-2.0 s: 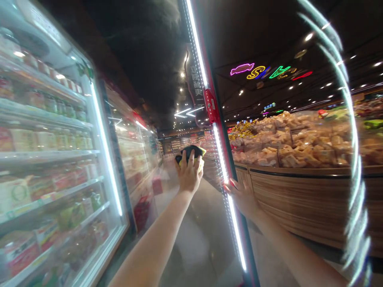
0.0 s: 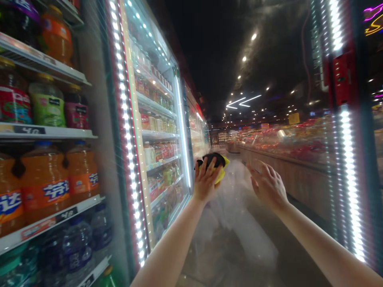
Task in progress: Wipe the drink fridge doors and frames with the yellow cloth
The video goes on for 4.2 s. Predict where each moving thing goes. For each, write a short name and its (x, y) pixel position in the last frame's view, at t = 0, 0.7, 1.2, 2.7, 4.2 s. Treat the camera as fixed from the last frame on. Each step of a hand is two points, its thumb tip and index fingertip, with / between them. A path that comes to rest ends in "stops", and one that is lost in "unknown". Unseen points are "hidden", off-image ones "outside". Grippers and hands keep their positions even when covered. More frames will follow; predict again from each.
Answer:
yellow and black cloth: (213, 167) (183, 187) (170, 180) (165, 151) (228, 128)
left hand: (217, 180)/(219, 167) (190, 193)/(187, 180) (177, 186)/(176, 174) (173, 162)/(170, 151) (234, 141)/(238, 126)
right hand: (254, 177)/(246, 165) (226, 183)/(217, 172) (203, 187)/(194, 179) (201, 177)/(192, 170) (265, 167)/(251, 158)

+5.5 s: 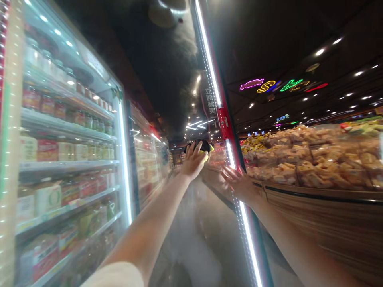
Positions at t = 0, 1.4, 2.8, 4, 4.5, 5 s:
yellow and black cloth: (199, 150) (168, 150) (64, 188) (34, 162) (45, 158) (83, 152)
left hand: (201, 164)/(208, 157) (180, 160)/(181, 149) (82, 195)/(84, 180) (53, 171)/(50, 158) (62, 169)/(61, 156) (97, 164)/(98, 152)
right hand: (232, 183)/(220, 174) (213, 175)/(206, 165) (144, 192)/(136, 180) (119, 186)/(112, 175) (131, 182)/(128, 171) (155, 177)/(148, 165)

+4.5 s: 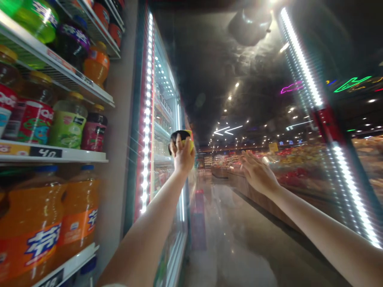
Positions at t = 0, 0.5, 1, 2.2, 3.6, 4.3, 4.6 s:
yellow and black cloth: (182, 142) (205, 139) (245, 137) (300, 120) (297, 118) (301, 129) (296, 110)
left hand: (191, 151)/(189, 141) (214, 150)/(214, 140) (254, 147)/(253, 137) (308, 135)/(311, 127) (305, 130)/(305, 122) (302, 141)/(310, 136) (304, 127)/(310, 120)
right hand: (247, 168)/(238, 158) (265, 166)/(254, 155) (286, 161)/(276, 151) (333, 157)/(320, 145) (335, 156)/(322, 151) stops

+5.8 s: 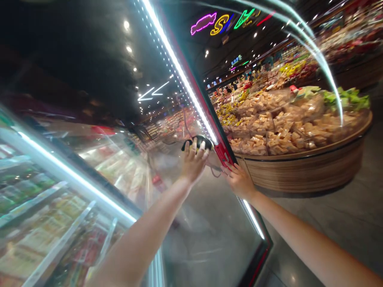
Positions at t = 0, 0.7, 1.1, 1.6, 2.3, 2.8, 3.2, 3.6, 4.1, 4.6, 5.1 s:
yellow and black cloth: (197, 146) (176, 172) (173, 183) (158, 195) (160, 231) (145, 243) (138, 224) (135, 246) (112, 276) outside outside
left hand: (205, 163)/(212, 156) (183, 188)/(190, 178) (176, 195)/(185, 185) (162, 212)/(169, 196) (151, 258)/(144, 237) outside outside outside outside outside outside
right hand: (230, 179)/(219, 175) (224, 177)/(208, 172) (217, 177)/(202, 170) (191, 185)/(174, 178) (164, 243)/(149, 240) (146, 259)/(131, 253) (132, 246)/(120, 236) (130, 267)/(112, 268) outside outside outside

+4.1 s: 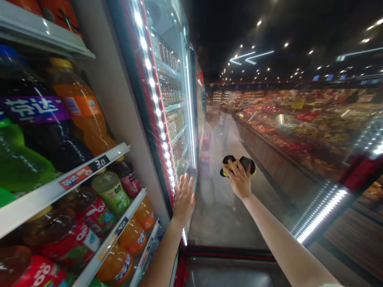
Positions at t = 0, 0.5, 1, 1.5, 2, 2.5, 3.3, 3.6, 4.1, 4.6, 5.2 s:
yellow and black cloth: (238, 167) (220, 177) (201, 172) (189, 167) (186, 147) (189, 142) (224, 156) (235, 137) (267, 132) (299, 139) (315, 144)
left hand: (190, 193)/(193, 177) (186, 196)/(187, 179) (177, 194)/(179, 177) (167, 191)/(167, 175) (164, 184)/(166, 167) (168, 178)/(168, 162) (187, 176)/(189, 161) (199, 165)/(201, 151) (222, 162)/(224, 144) (247, 158)/(254, 141) (269, 159)/(282, 143)
right hand: (228, 175)/(220, 166) (213, 183)/(204, 178) (194, 181)/(185, 177) (182, 178)/(173, 178) (179, 164)/(169, 162) (184, 153)/(171, 150) (217, 161)/(211, 150) (229, 149)/(223, 135) (257, 143)/(259, 126) (287, 148)/(301, 130) (308, 149)/(323, 133)

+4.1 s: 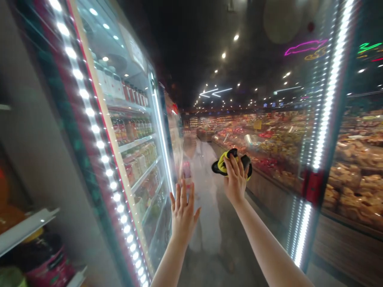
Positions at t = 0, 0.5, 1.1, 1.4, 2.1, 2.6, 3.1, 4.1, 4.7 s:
yellow and black cloth: (232, 165) (262, 167) (276, 169) (290, 153) (304, 149) (302, 148) (294, 142) (257, 158) (248, 153)
left hand: (196, 204)/(192, 185) (221, 194)/(222, 177) (242, 190)/(247, 175) (256, 186)/(262, 171) (266, 179)/(275, 162) (262, 174)/(271, 157) (252, 172)/(258, 154) (226, 174)/(226, 156) (207, 182)/(205, 162)
right hand: (227, 177)/(223, 160) (255, 176)/(261, 159) (272, 173)/(278, 158) (286, 164)/(290, 149) (299, 154)/(304, 141) (297, 156)/(299, 142) (287, 151)/(286, 137) (253, 166)/(244, 155) (238, 161)/(230, 151)

